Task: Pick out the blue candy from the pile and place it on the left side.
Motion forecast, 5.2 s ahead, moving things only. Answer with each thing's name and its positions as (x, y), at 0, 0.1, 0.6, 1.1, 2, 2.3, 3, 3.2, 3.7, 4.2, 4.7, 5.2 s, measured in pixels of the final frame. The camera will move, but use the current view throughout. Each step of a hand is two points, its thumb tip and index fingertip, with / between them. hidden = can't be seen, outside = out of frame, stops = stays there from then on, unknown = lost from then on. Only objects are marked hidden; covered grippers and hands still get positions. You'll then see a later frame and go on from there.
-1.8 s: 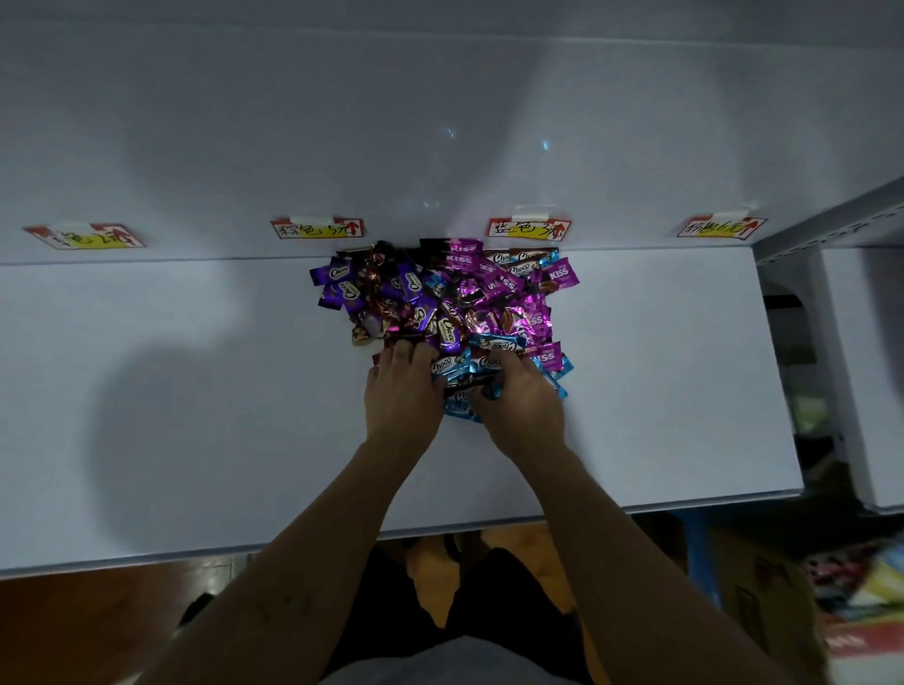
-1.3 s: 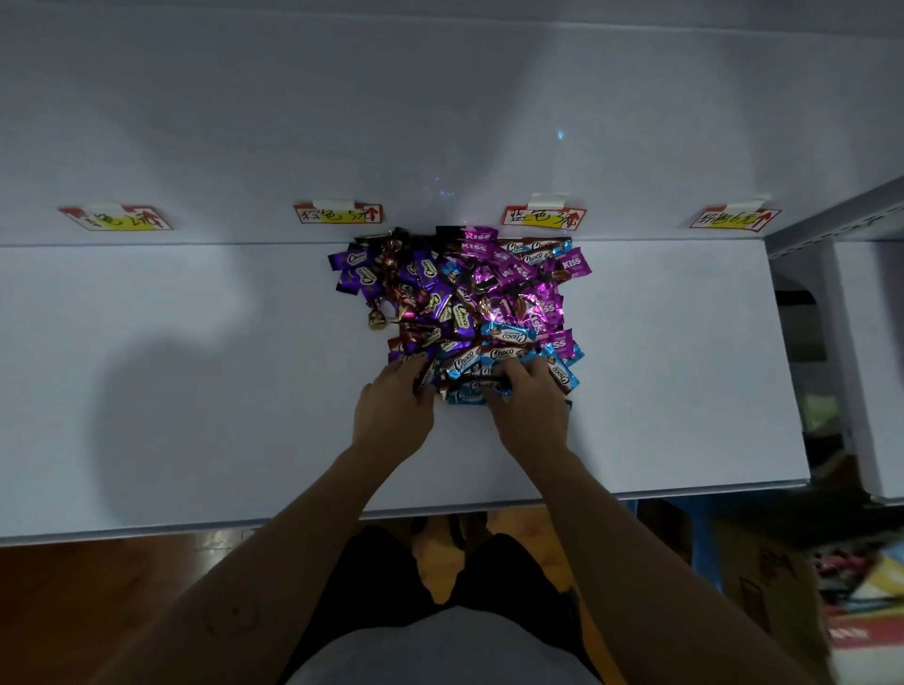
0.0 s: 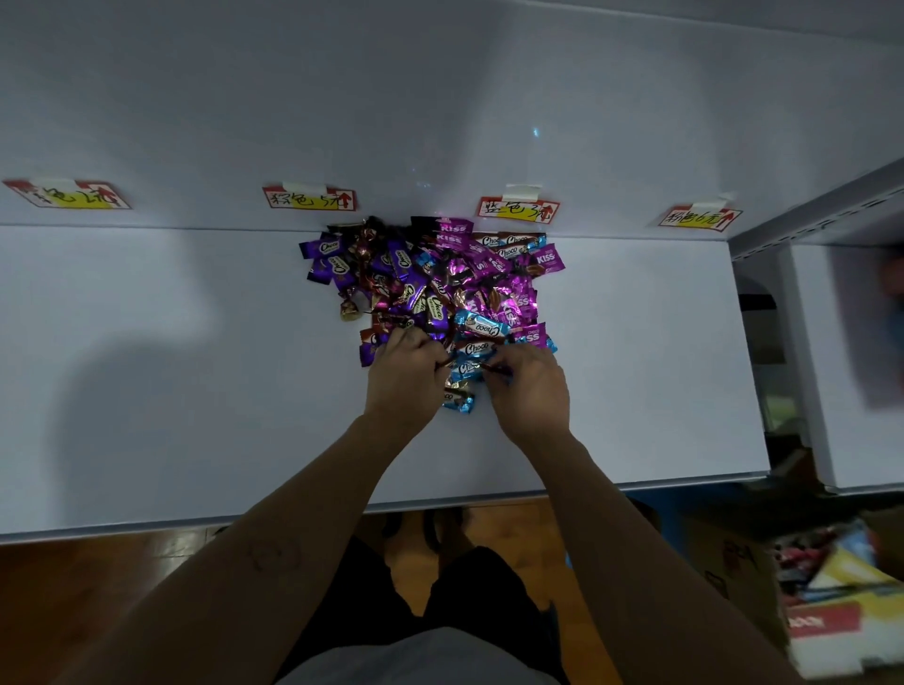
bunch of blue-wrapped candies: (442, 364) (440, 365) (402, 378) (428, 403) (398, 406) (379, 410) (352, 394) (346, 386) (205, 391) outside outside outside
bunch of blue-wrapped candies: (496, 369) (491, 365) (480, 366) (484, 367) (468, 390) (476, 358) (461, 366) (424, 391) (281, 362) (127, 391) outside outside
left hand: (439, 374)/(435, 368) (437, 374)/(435, 367) (422, 373)/(418, 375) (428, 401)/(428, 393) (408, 408)/(397, 399) (398, 402)/(377, 409) (359, 386)/(356, 386) (351, 388)/(355, 381) (213, 389)/(218, 376) (12, 443)/outside outside outside
right hand: (490, 370)/(489, 362) (485, 366)/(483, 357) (478, 369)/(475, 359) (475, 375)/(482, 358) (464, 399)/(469, 388) (472, 361)/(472, 347) (451, 371)/(460, 354) (403, 393)/(414, 380) (267, 384)/(274, 372) (105, 418)/(114, 397) outside outside

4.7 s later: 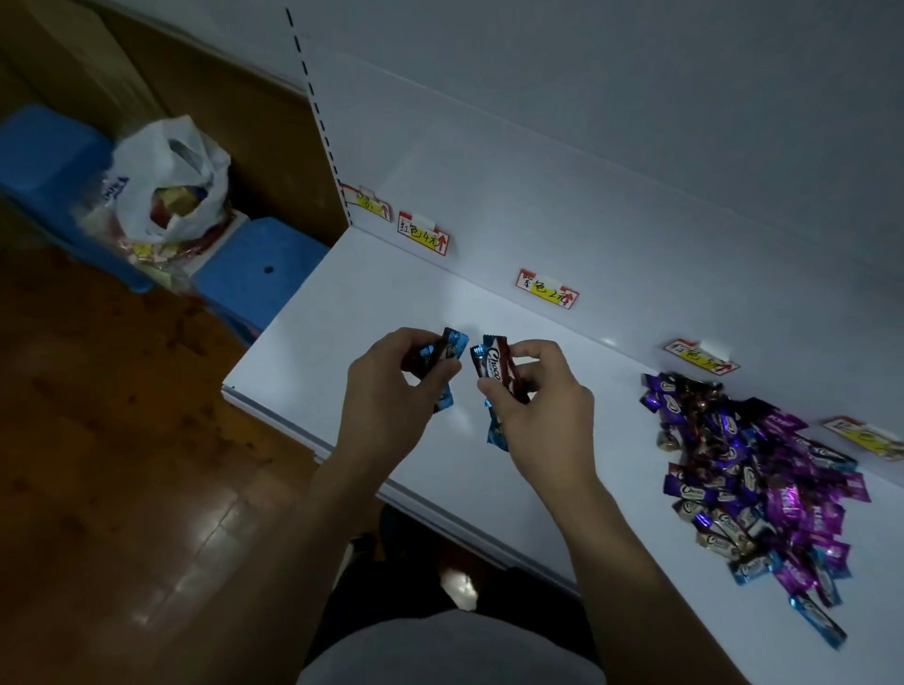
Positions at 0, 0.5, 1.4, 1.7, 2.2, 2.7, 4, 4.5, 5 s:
bunch of blue-wrapped candies: (442, 360) (411, 344) (353, 308) (353, 303) (361, 299) (375, 315) stops
bunch of blue-wrapped candies: (497, 379) (461, 364) (394, 325) (384, 316) (381, 310) (392, 316) stops
left hand: (452, 357)/(438, 333) (420, 344)/(411, 321) (361, 306)/(355, 295) (360, 300)/(353, 294) (366, 299)/(361, 292) (358, 277)/(356, 265) outside (806, 626)/(806, 597) (797, 608)/(777, 586)
right hand: (483, 373)/(507, 349) (451, 356)/(480, 342) (384, 313)/(403, 306) (374, 304)/(392, 300) (373, 304)/(386, 299) (378, 289)/(406, 267) outside outside/(888, 672) (853, 662)/(865, 639)

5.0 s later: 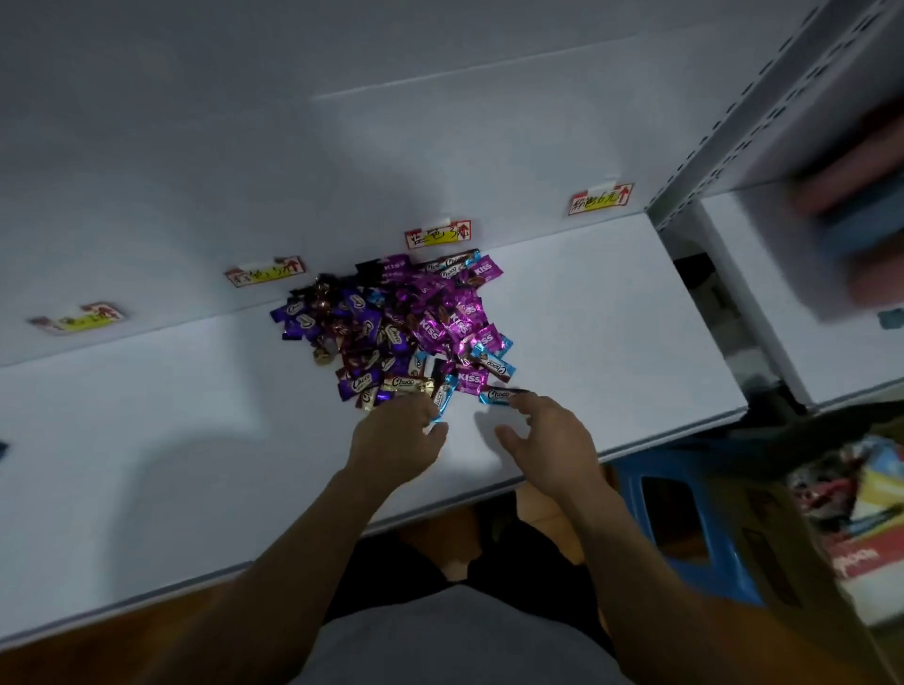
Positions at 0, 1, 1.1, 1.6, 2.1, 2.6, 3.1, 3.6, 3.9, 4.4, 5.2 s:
handful of blue chocolate bars: (500, 397) (504, 370) (499, 361) (497, 357) (489, 389) (494, 389) (455, 339) (430, 358) (431, 357) (441, 357) (462, 358)
small handful of blue chocolate bars: (444, 397) (449, 398) (446, 394) (431, 379) (416, 365) hidden hidden hidden hidden hidden hidden
left hand: (446, 416)/(435, 408) (453, 403)/(441, 401) (450, 398)/(438, 398) (469, 394)/(459, 392) (417, 380)/(409, 383) (414, 354)/(408, 363) (381, 304)/(379, 301) (377, 324)/(374, 321) (377, 323)/(373, 321) (393, 329)/(395, 333) (390, 332)/(392, 331)
right hand: (495, 422)/(508, 391) (505, 378)/(514, 371) (497, 369)/(507, 361) (511, 373)/(507, 361) (501, 408)/(502, 392) (491, 392)/(501, 379) (451, 341)/(448, 331) (428, 358)/(419, 347) (429, 366)/(424, 349) (438, 371)/(435, 349) (453, 363)/(452, 348)

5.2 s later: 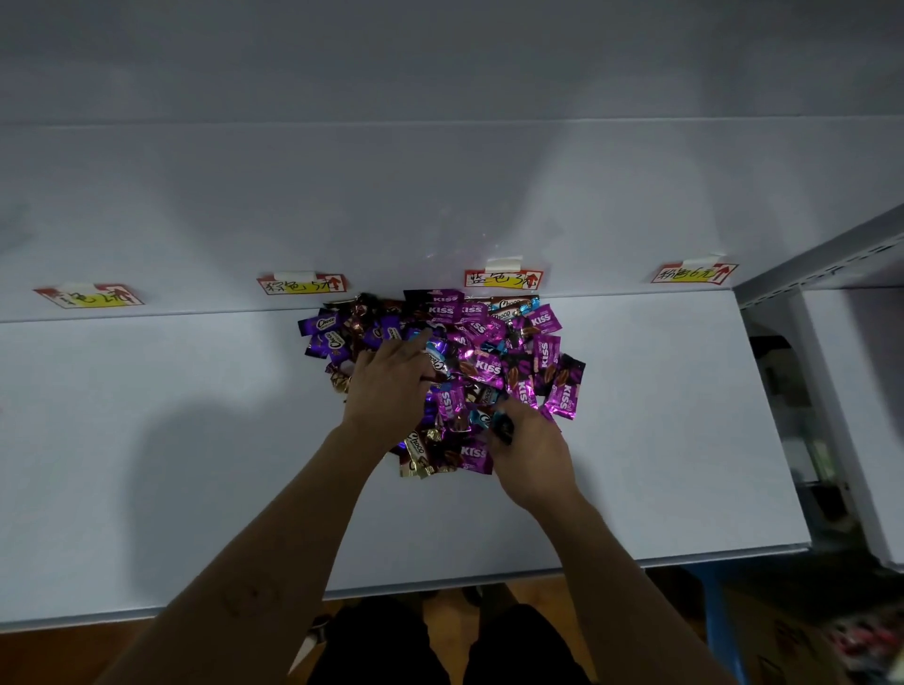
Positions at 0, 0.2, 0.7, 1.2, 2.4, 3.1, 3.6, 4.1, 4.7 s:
handful of blue chocolate bars: (499, 424) (498, 425) (475, 418) (475, 409) (484, 408) (525, 410) (582, 347) (559, 311) (577, 324)
small handful of blue chocolate bars: hidden hidden hidden (402, 391) (412, 419) (460, 400) (539, 358) (516, 331) (528, 330)
left hand: (425, 375)/(427, 373) (424, 370)/(422, 364) (412, 378)/(416, 370) (412, 388)/(407, 382) (413, 424)/(406, 416) (462, 404)/(457, 404) (546, 344)/(536, 355) (518, 318)/(511, 330) (531, 333)/(515, 313)
right hand: (487, 429)/(489, 408) (490, 429)/(491, 408) (480, 423)/(475, 399) (477, 409)/(474, 384) (481, 410)/(489, 394) (521, 414)/(525, 408) (582, 342)/(577, 338) (559, 305)/(554, 305) (570, 320)/(569, 326)

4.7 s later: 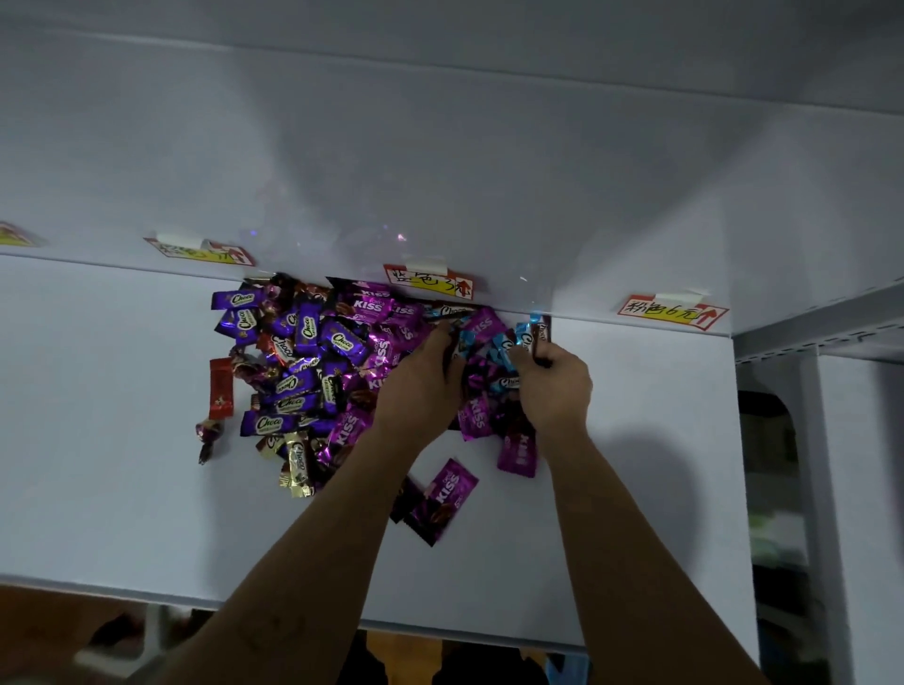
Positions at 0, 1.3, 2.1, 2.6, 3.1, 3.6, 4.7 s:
handful of blue chocolate bars: (523, 347) (460, 370) (407, 334) (430, 369) (489, 337) (481, 335) (536, 319)
small handful of blue chocolate bars: (459, 346) (369, 358) (334, 340) (328, 370) (401, 326) (434, 321) (443, 326)
left hand: (459, 351)/(451, 324) (345, 367)/(345, 343) (297, 347)/(299, 348) (270, 342)/(275, 331) (377, 317)/(370, 344) (435, 329)/(442, 333) outside
right hand: (513, 341)/(515, 349) (432, 366)/(435, 374) (367, 319)/(373, 322) (370, 360)/(377, 362) (454, 320)/(445, 320) (482, 331)/(479, 313) outside

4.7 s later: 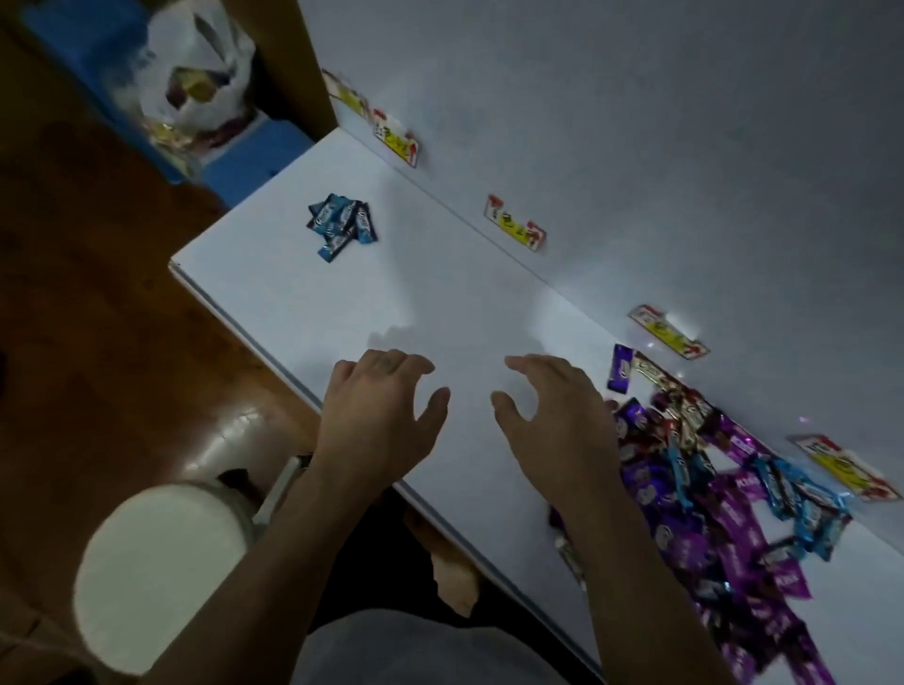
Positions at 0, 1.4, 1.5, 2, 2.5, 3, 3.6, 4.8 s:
bunch of blue-wrapped candies: (335, 223) (334, 286) (334, 282) (311, 279) (294, 290) (368, 299) (454, 340) (511, 397)
bunch of blue-wrapped candies: (355, 222) (352, 233) (357, 229) (341, 247) (319, 270) (402, 282) (505, 335) (571, 402)
left hand: (448, 391)/(431, 366) (317, 294)/(323, 263) (313, 286)/(320, 256) (288, 270)/(298, 247) (268, 286)/(283, 267) (343, 301)/(361, 273) (441, 333)/(460, 313) (526, 396)/(546, 382)
right hand: (497, 390)/(509, 356) (345, 232)/(359, 227) (343, 221)/(370, 202) (326, 240)/(338, 244) (306, 272)/(320, 266) (382, 265)/(391, 270) (487, 319)/(497, 322) (573, 387)/(565, 387)

